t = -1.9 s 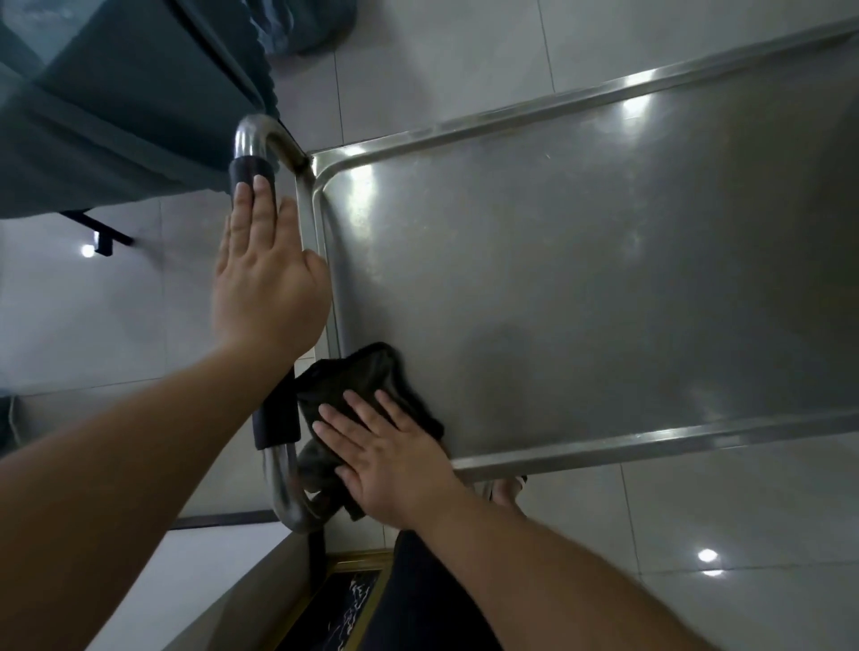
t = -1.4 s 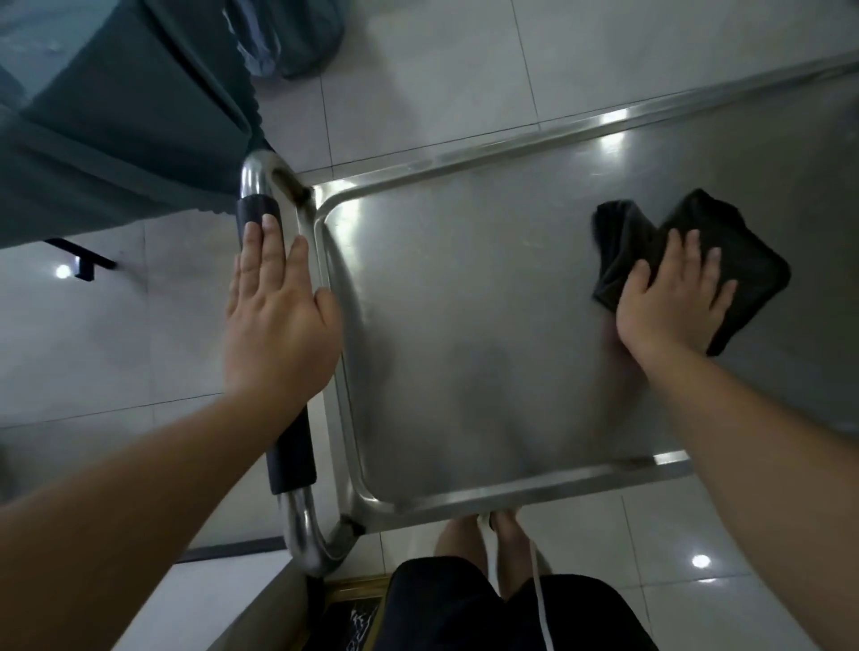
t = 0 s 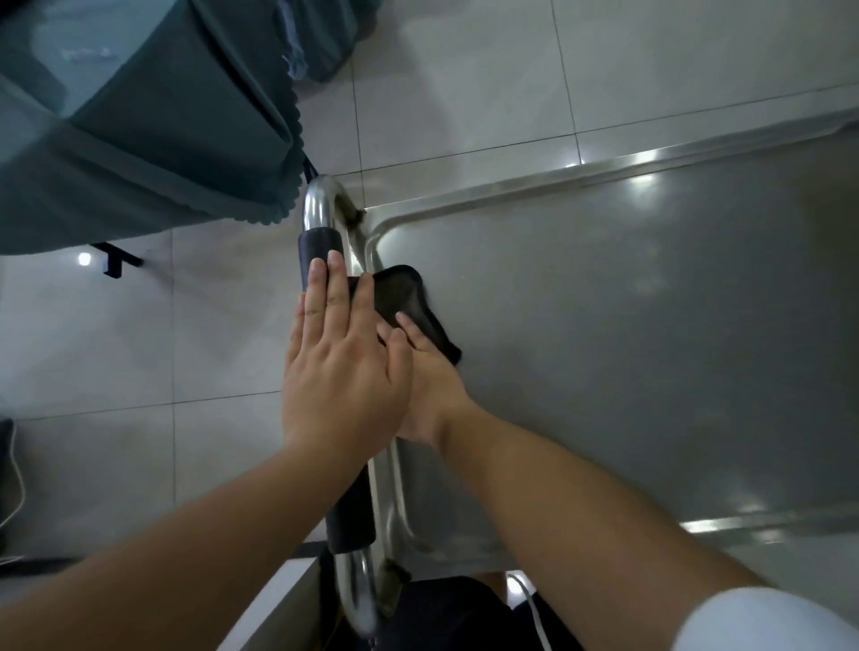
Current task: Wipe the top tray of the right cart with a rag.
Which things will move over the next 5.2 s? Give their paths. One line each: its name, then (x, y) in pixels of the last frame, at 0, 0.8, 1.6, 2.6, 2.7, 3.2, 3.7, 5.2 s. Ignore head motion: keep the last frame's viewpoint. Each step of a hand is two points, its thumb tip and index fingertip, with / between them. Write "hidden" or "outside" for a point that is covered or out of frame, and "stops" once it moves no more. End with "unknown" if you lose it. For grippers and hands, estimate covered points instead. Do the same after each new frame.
dark cleaning rag: (400, 306) (425, 234) (443, 232) (665, 453) (668, 454) outside outside outside
left hand: (390, 320)/(357, 262) (392, 324)/(357, 263) (387, 318)/(357, 261) (529, 385)/(536, 321) (566, 400)/(568, 336) (710, 395)/(686, 343) (664, 327)/(632, 285) (653, 333)/(620, 291)
right hand: (357, 396)/(344, 335) (393, 273)/(405, 227) (419, 257)/(428, 213) (641, 503)/(636, 440) (631, 494)/(626, 429) outside outside (847, 227)/(821, 179)

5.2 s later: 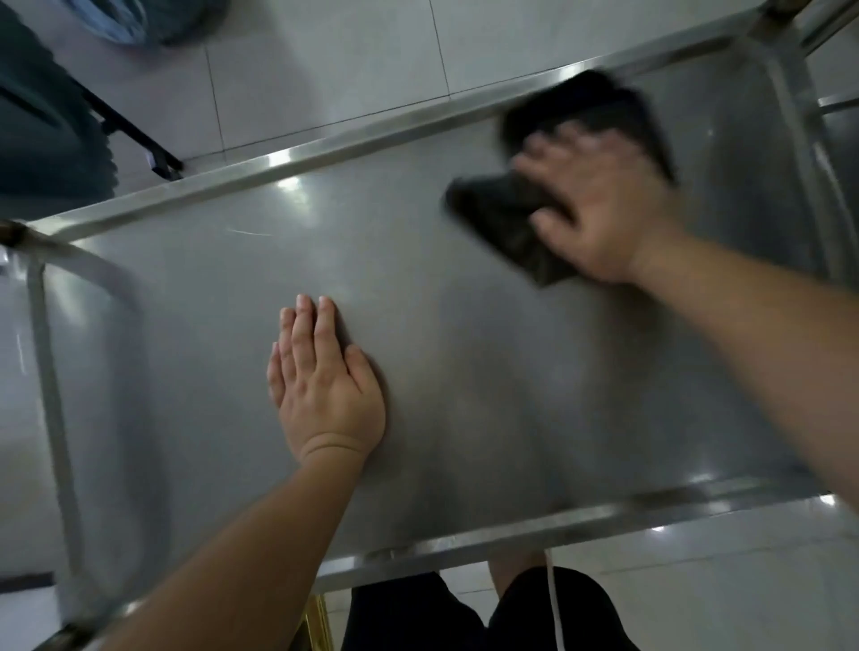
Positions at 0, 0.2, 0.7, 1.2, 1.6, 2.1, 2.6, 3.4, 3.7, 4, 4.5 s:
dark cleaning rag: (564, 168) (749, 105) (368, 192) (715, 70) (799, 400) (648, 169) (631, 288) (473, 128) (500, 344) (495, 456) (406, 212)
right hand: (539, 216)/(526, 159) (712, 110)/(759, 72) (355, 233)/(327, 184) (673, 95)/(695, 41) (765, 425)/(789, 365) (608, 203)/(616, 142) (595, 326)/(608, 259) (435, 124)/(457, 65) (475, 378)/(477, 318) (478, 493)/(464, 420) (368, 230)/(378, 174)

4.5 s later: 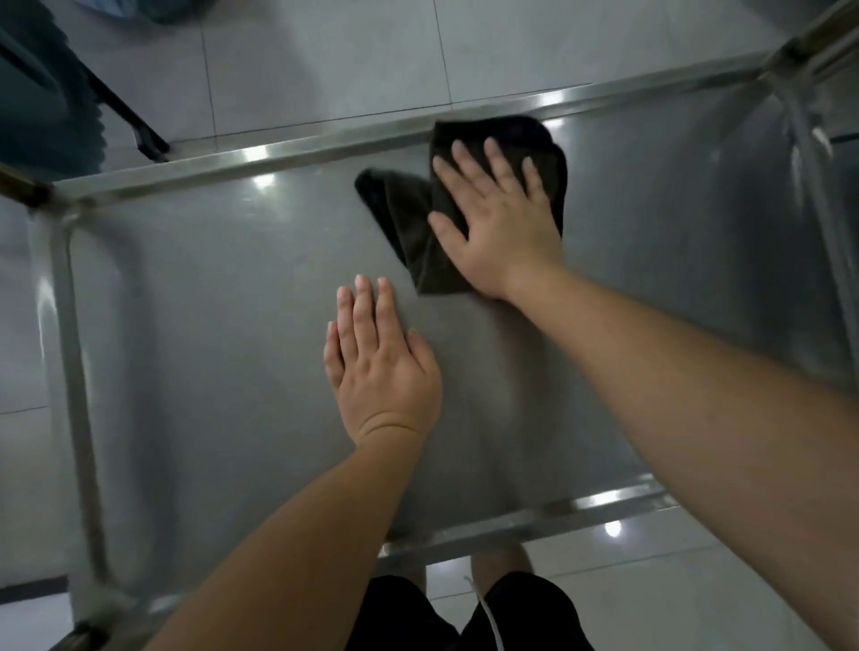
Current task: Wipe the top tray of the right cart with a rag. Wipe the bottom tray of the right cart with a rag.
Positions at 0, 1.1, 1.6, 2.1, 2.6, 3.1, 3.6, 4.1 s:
dark cleaning rag: (470, 199) (494, 464) (467, 552) (464, 593) outside outside outside (305, 548)
left hand: (404, 330)/(373, 280) (406, 331)/(381, 279) (387, 422)/(380, 400) (296, 606)/(294, 553) outside outside outside (239, 582)/(228, 557)
right hand: (435, 212)/(441, 161) (447, 531)/(461, 439) (423, 582)/(443, 536) (435, 595)/(475, 580) outside outside outside (292, 553)/(310, 532)

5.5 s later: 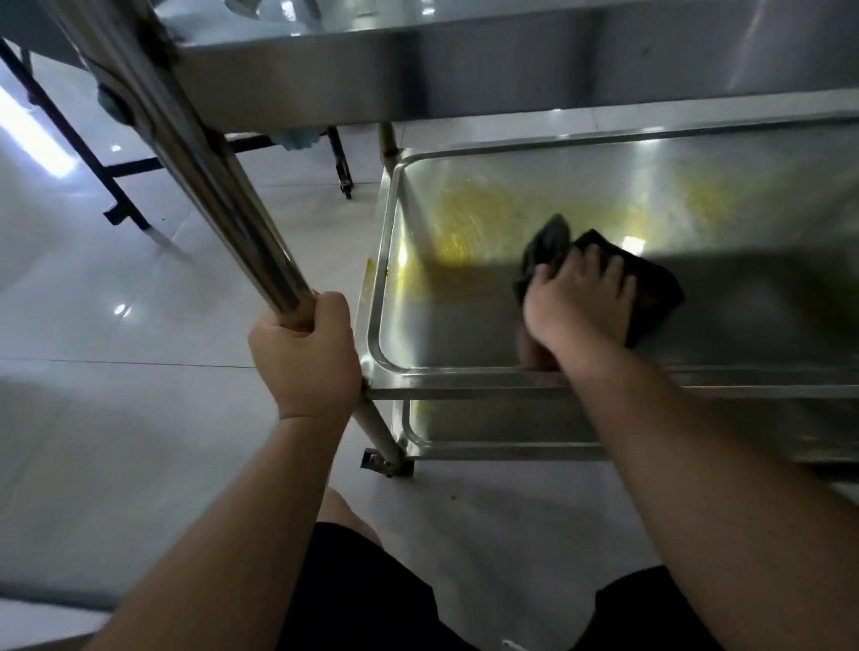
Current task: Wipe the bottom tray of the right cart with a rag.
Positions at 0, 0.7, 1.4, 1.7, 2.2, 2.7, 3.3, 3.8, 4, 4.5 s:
dark cleaning rag: (597, 279) (459, 313) (440, 335) (703, 305) (421, 319) (590, 321) outside (823, 325) outside outside
left hand: (328, 307)/(318, 334) (328, 311)/(315, 343) (330, 305)/(332, 332) (331, 305)/(326, 333) (329, 295)/(334, 324) (326, 296)/(317, 306) (645, 349)/(646, 342) (732, 288)/(727, 292) (731, 315)/(718, 322) (748, 330)/(731, 323)
right hand: (547, 267)/(577, 252) (439, 340)/(436, 298) (417, 358)/(412, 311) (658, 312)/(669, 277) (367, 353)/(370, 305) (564, 344)/(559, 294) (857, 318)/(858, 274) (796, 347)/(750, 299) outside (824, 281)/(822, 247)

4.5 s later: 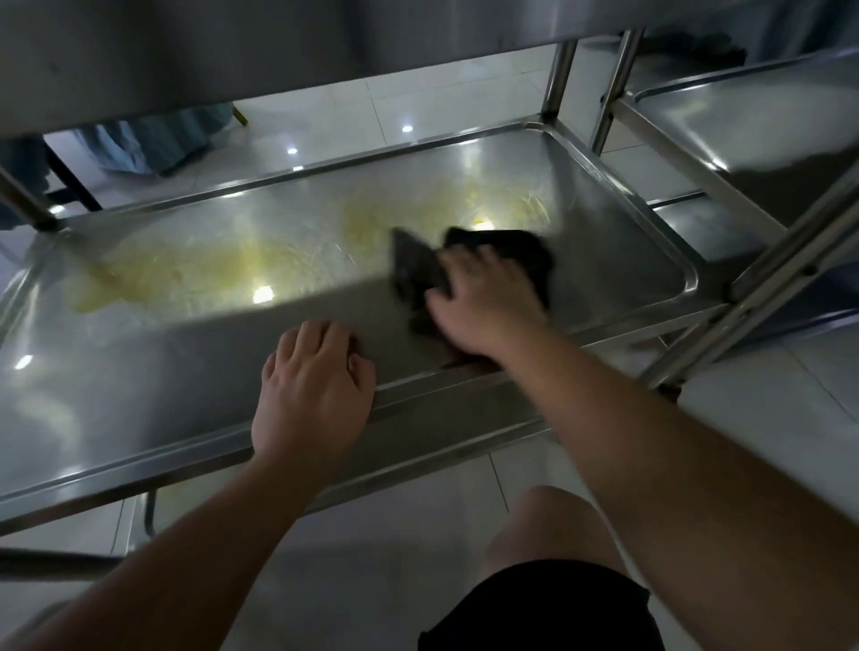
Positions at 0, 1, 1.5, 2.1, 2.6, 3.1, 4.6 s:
dark cleaning rag: (467, 275) (412, 280) (585, 291) (514, 282) (128, 331) (522, 266) outside
left hand: (353, 356)/(352, 350) (354, 360)/(349, 350) (356, 355)/(348, 353) (50, 445)/(51, 427) (24, 460)/(7, 423) (23, 462)/(9, 424) outside
right hand: (432, 289)/(443, 254) (386, 310)/(384, 267) (533, 299)/(571, 275) (462, 285)/(505, 265) (78, 364)/(117, 317) (501, 282)/(548, 277) outside

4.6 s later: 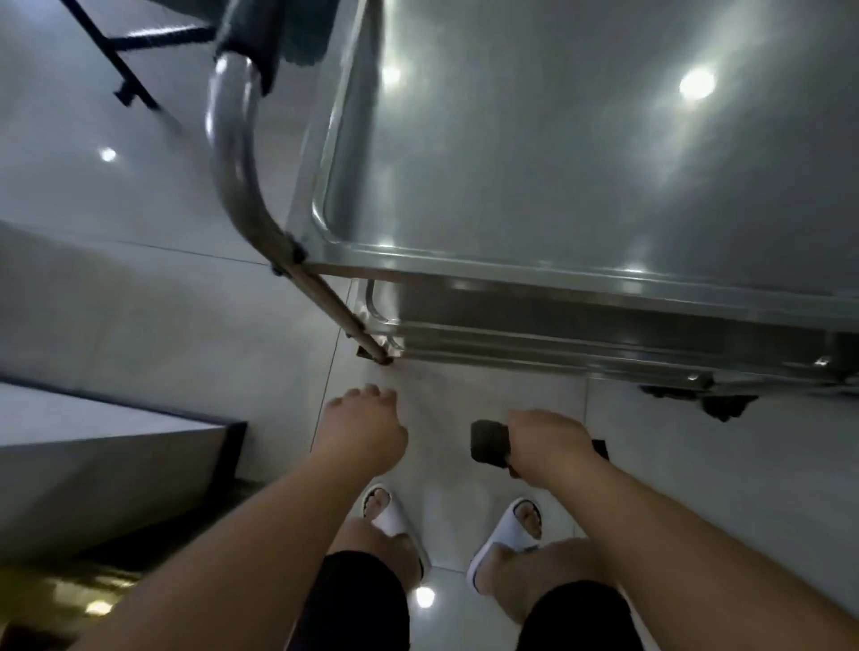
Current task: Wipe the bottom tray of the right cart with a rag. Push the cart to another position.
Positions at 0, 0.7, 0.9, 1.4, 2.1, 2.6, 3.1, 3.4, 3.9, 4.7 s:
dark cleaning rag: (503, 446) (128, 458) outside outside outside outside outside outside outside outside
left hand: (394, 423)/(389, 400) outside/(32, 445) outside outside outside outside outside outside outside outside
right hand: (518, 458)/(521, 442) (146, 503)/(177, 430) outside outside outside outside outside outside outside outside

